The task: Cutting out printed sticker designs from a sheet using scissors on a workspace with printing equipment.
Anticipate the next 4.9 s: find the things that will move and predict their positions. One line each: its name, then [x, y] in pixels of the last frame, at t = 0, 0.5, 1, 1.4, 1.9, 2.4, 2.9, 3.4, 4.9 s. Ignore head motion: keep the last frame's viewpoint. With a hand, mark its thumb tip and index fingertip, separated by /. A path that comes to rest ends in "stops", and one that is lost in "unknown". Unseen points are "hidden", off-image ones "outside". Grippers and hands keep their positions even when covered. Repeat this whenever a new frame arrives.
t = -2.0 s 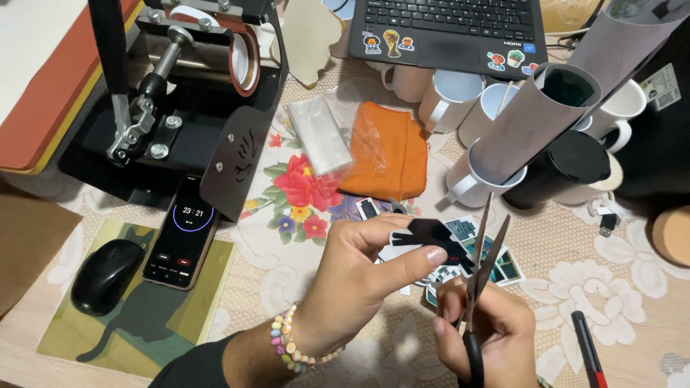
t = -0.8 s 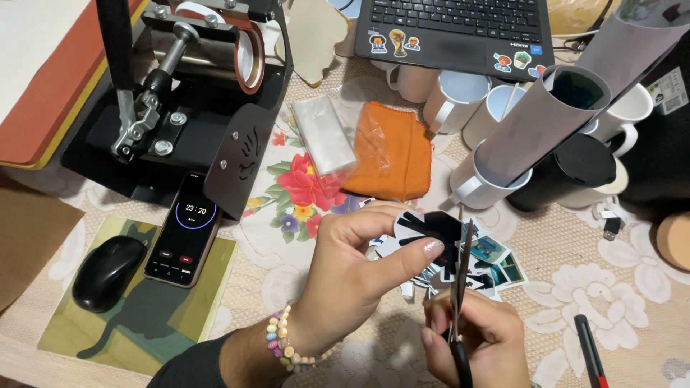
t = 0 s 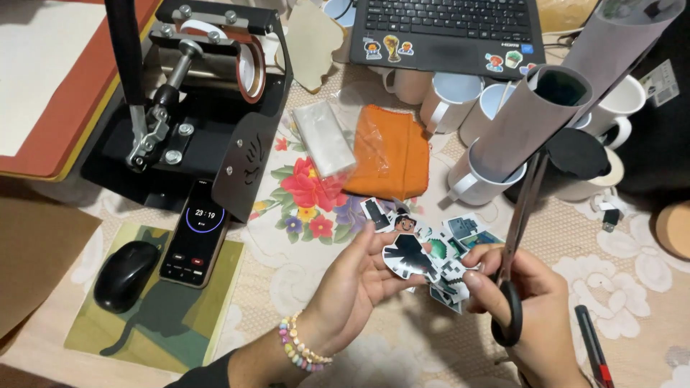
black-handled scissors: [508, 259] [435, 344] [426, 341] [390, 349] [393, 335] stops
black spider sticker: [408, 257] [340, 273] [323, 280] [307, 230] [298, 230] stops
bunch of white paper scraps: hidden [402, 282] [402, 282] [402, 282] [402, 282] [401, 275] [400, 276] [441, 281] [423, 321]
left hand: [371, 222]/[412, 232] [338, 277]/[345, 251] [315, 244]/[329, 241] [314, 251]/[329, 244] [282, 230]/[281, 208] [302, 248]/[312, 230] [314, 252]/[324, 238] [312, 254]/[327, 244] [419, 304]/[420, 309]
right hand: [468, 276]/[478, 276] [406, 376]/[423, 369] [410, 383]/[421, 332] [410, 368]/[399, 348] [409, 372]/[400, 353] [390, 289]/[408, 283] [394, 291]/[407, 287] [443, 290]/[445, 291] [430, 334]/[433, 302]

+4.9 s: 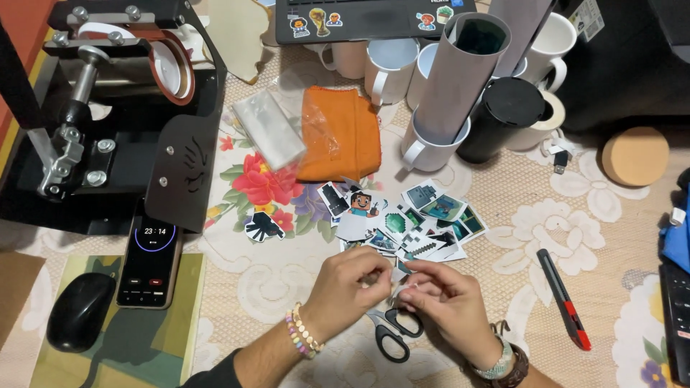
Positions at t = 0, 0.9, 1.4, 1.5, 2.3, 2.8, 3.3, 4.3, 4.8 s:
black-handled scissors: [379, 320] [379, 320] [369, 303] [368, 303] [386, 317] [445, 309] [482, 222] [494, 239] [414, 270]
teal blocky figure sticker with white backing: [354, 227] [354, 227] [354, 227] [354, 227] [348, 224] [363, 251] [409, 244] [405, 248] [364, 240]
bunch of white paper scraps: [397, 288] [602, 178] hidden hidden hidden hidden hidden hidden hidden
left hand: [387, 272]/[388, 277] [281, 282]/[285, 275] [308, 210]/[313, 194] [331, 218]/[334, 208] [342, 224]/[341, 249] [375, 260]/[370, 251] [412, 241]/[389, 265] [412, 255]/[406, 245] [378, 228]/[388, 230]
right hand: [403, 298]/[403, 268] [613, 175]/[616, 167] [389, 342]/[377, 321] [383, 345]/[370, 308] [419, 344]/[397, 312] [414, 343]/[427, 320] [433, 246]/[461, 235] [434, 259]/[467, 258] [374, 305]/[399, 295]

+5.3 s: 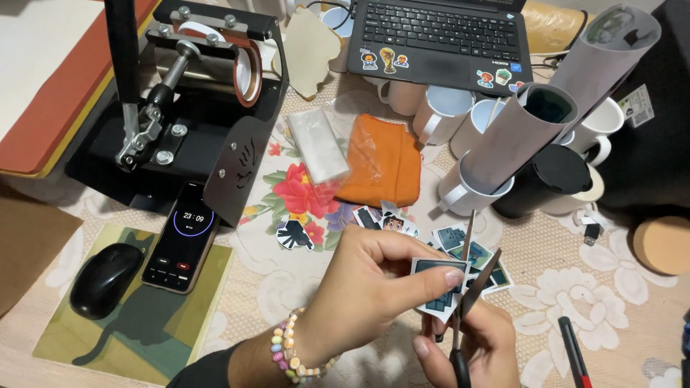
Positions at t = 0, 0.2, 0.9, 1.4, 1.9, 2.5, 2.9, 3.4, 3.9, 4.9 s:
black-handled scissors: [458, 313] [458, 312] [460, 311] [460, 312] [474, 312] [476, 315] [474, 313] [470, 313] [470, 315] [475, 318]
teal blocky figure sticker with white backing: [439, 286] [441, 287] [441, 289] [442, 293] [454, 307] [454, 309] [447, 293] [432, 274] [441, 284] [438, 270]
left hand: [459, 276]/[453, 276] [460, 278]/[459, 282] [460, 279]/[459, 277] [461, 283]/[460, 276] [470, 301]/[470, 293] [471, 306]/[465, 298] [464, 292]/[468, 287] [457, 276]/[449, 291] [472, 289]/[452, 320] [452, 276]/[463, 270]
right hand: [415, 335]/[435, 339] [417, 335]/[433, 337] [418, 332]/[437, 340] [420, 333]/[440, 344] [433, 329]/[430, 290] [442, 334]/[430, 290] [435, 330]/[454, 347] [429, 333]/[451, 346] stops

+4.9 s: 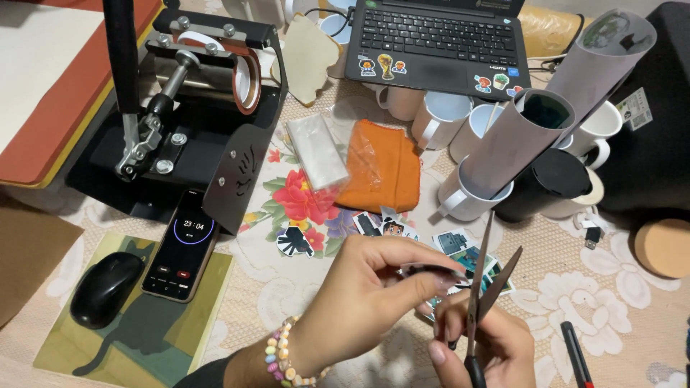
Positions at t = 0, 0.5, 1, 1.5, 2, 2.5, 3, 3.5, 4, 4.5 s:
teal blocky figure sticker with white backing: [434, 274] [444, 284] [441, 283] [442, 283] [443, 284] [442, 286] [451, 297] [451, 299] [449, 290] [435, 276]
left hand: [450, 279]/[460, 274] [460, 276]/[434, 320] [456, 273]/[433, 318] [456, 274]/[427, 319] [451, 274]/[409, 313] [451, 276]/[420, 317] [462, 290]/[451, 319] [459, 292]/[435, 317] [462, 284]/[451, 312] [453, 269]/[434, 299]
right hand: [431, 340]/[451, 344] [425, 341]/[447, 346] [421, 339]/[444, 344] [420, 339]/[445, 347] [422, 337]/[447, 351] [423, 336]/[447, 350] [431, 331]/[444, 336] [435, 333]/[437, 314] [433, 332]/[449, 336] [429, 338]/[451, 350]

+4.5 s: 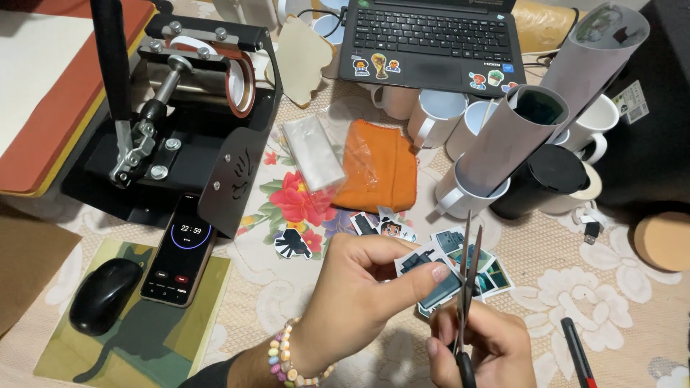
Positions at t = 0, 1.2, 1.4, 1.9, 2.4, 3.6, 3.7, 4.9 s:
black-handled scissors: [463, 313] [461, 313] [460, 313] [461, 311] [466, 316] [471, 307] [471, 307] [476, 304]
teal blocky figure sticker with white backing: [429, 276] [442, 270] [442, 270] [441, 272] [446, 286] [450, 288] [451, 289] [456, 293]
left hand: [447, 269]/[428, 299] [445, 266]/[439, 284] [445, 266]/[440, 282] [442, 268]/[435, 282] [456, 279]/[448, 312] [461, 286]/[447, 318] [461, 287]/[447, 319] [460, 288]/[454, 299]
right hand: [425, 338]/[448, 349] [424, 337]/[446, 346] [424, 337]/[449, 347] [420, 337]/[449, 348] [425, 339]/[447, 348] [429, 332]/[443, 333] [430, 332]/[441, 331] [436, 328]/[447, 328]

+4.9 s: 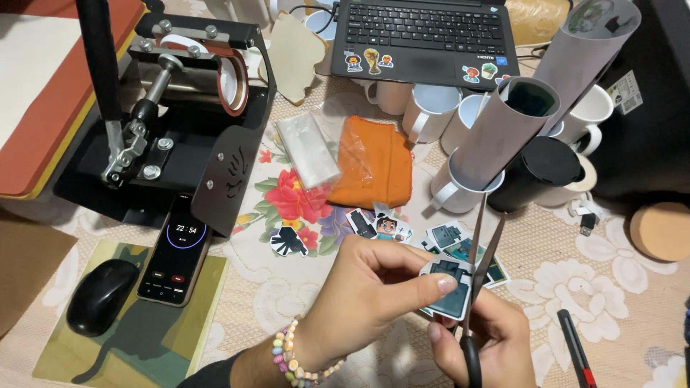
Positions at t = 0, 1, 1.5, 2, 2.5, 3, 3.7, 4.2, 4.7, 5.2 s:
black-handled scissors: [470, 299] [458, 303] [448, 305] [450, 308] [451, 311] [453, 310] [464, 308] [475, 297] [467, 300] [456, 304]
teal blocky figure sticker with white backing: [447, 288] [424, 271] [412, 264] [416, 276] [418, 281] [420, 283] [433, 291] [451, 305] [441, 294] [419, 274]
left hand: [452, 282]/[446, 294] [432, 262]/[437, 257] [428, 255]/[430, 248] [434, 271]/[440, 270] [438, 276]/[441, 283] [437, 275]/[439, 278] [448, 286]/[449, 302] [456, 312]/[441, 309] [446, 294]/[433, 294] [431, 268]/[428, 268]
right hand: [431, 323]/[442, 323] [420, 332]/[446, 339] [413, 332]/[439, 342] [414, 337]/[437, 341] [414, 340]/[440, 344] [414, 337]/[439, 344] [426, 335]/[448, 343] [433, 335]/[435, 302] [429, 330]/[448, 343] [419, 333]/[444, 342]

